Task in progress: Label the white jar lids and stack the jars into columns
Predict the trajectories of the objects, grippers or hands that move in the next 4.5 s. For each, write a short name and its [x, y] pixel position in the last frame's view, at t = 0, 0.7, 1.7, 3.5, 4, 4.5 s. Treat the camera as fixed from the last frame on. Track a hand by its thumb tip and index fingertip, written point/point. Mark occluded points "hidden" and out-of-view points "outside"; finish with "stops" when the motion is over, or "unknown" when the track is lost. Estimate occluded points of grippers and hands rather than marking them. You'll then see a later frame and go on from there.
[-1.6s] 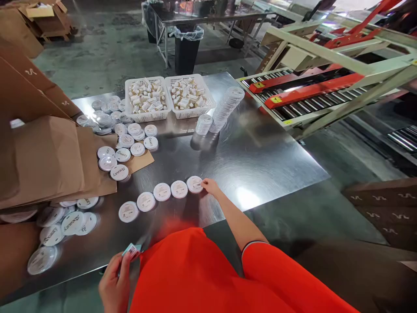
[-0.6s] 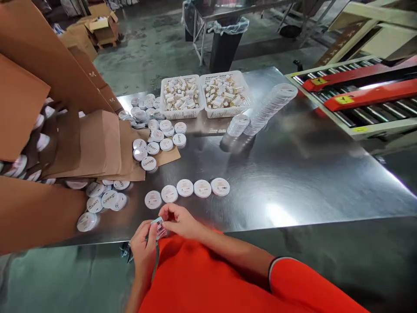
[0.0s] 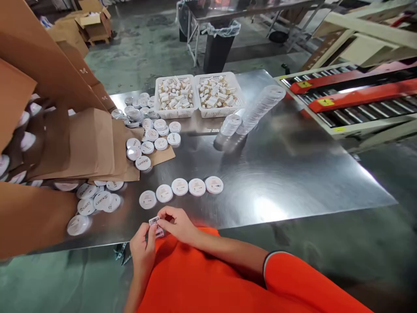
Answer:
strip of sticker labels: [156, 226] [147, 236] stops
left hand: [154, 225]/[154, 236] [143, 233]/[146, 240] [147, 233]/[150, 238] stops
right hand: [157, 223]/[158, 226] [204, 188]/[204, 190] [209, 185]/[210, 185] [185, 186]/[186, 188] [184, 187]/[187, 189] [192, 183]/[192, 183]

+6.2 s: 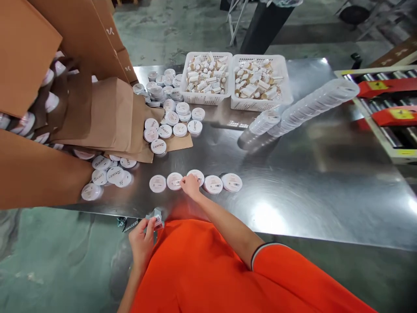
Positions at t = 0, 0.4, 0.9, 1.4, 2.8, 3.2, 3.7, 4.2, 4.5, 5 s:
strip of sticker labels: [155, 219] [155, 219] [156, 218] [153, 221] [147, 217] [146, 218] [146, 216] [146, 217] [146, 217] [145, 223]
left hand: [154, 218]/[155, 229] [154, 218]/[155, 230] [154, 219]/[155, 230] [152, 220]/[154, 230] [143, 217]/[147, 226] [141, 220]/[145, 229] [143, 217]/[147, 227] [142, 219]/[146, 230] stops
right hand: [182, 182]/[181, 184] [182, 181]/[181, 184] [178, 182]/[182, 180] [185, 178]/[184, 181] [162, 184]/[163, 185] [161, 192]/[157, 174] [164, 181]/[164, 183] [165, 183]/[164, 184] [163, 185]/[166, 184] [167, 178]/[167, 179]

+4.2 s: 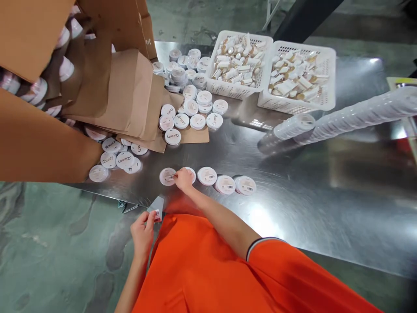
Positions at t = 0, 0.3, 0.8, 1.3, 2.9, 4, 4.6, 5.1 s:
round white jar: [168, 177] [168, 177] [168, 177] [168, 177] [168, 177] [168, 177] [211, 168] [215, 172]
left hand: [153, 211]/[156, 222] [154, 211]/[156, 220] [153, 213]/[155, 222] [154, 210]/[155, 215] [163, 212]/[162, 219] [159, 210]/[159, 218] [153, 215]/[154, 220] [159, 212]/[157, 218]
right hand: [175, 176]/[174, 176] [173, 177]/[175, 177] [178, 171]/[178, 171] [191, 170]/[192, 163] [199, 183]/[204, 168] [191, 183]/[194, 170] [203, 179]/[209, 168] [210, 185]/[228, 170]

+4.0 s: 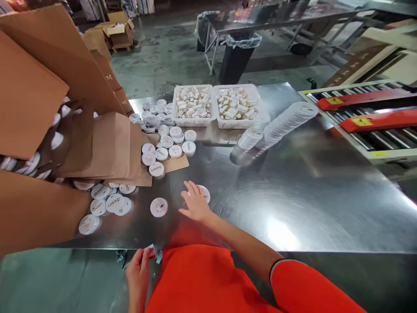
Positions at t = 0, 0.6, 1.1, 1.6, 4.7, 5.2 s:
round white jar: [159, 207] [190, 191] [198, 194] [196, 193] [275, 115] [274, 115]
left hand: [149, 248]/[152, 258] [144, 255]/[148, 262] [150, 250]/[151, 259] [150, 245]/[151, 259] unknown
right hand: [179, 210]/[178, 196] [185, 203]/[189, 192] [197, 207]/[208, 189] [192, 206]/[208, 190] [247, 134]/[267, 136] [190, 157]/[189, 150]

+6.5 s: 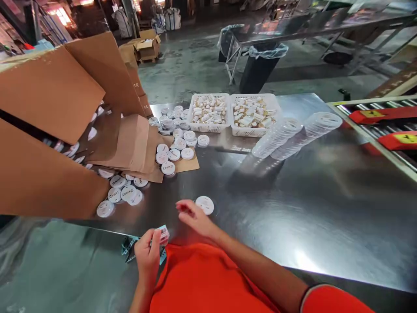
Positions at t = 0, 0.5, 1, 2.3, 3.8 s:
left hand: [158, 230]/[161, 243] [166, 236]/[167, 238] [167, 234]/[166, 246] [162, 235]/[164, 242] [164, 236]/[166, 243]
right hand: [179, 214]/[178, 205] [171, 233]/[171, 229] [190, 208]/[190, 213] [206, 201]/[208, 191] [205, 206]/[209, 205]

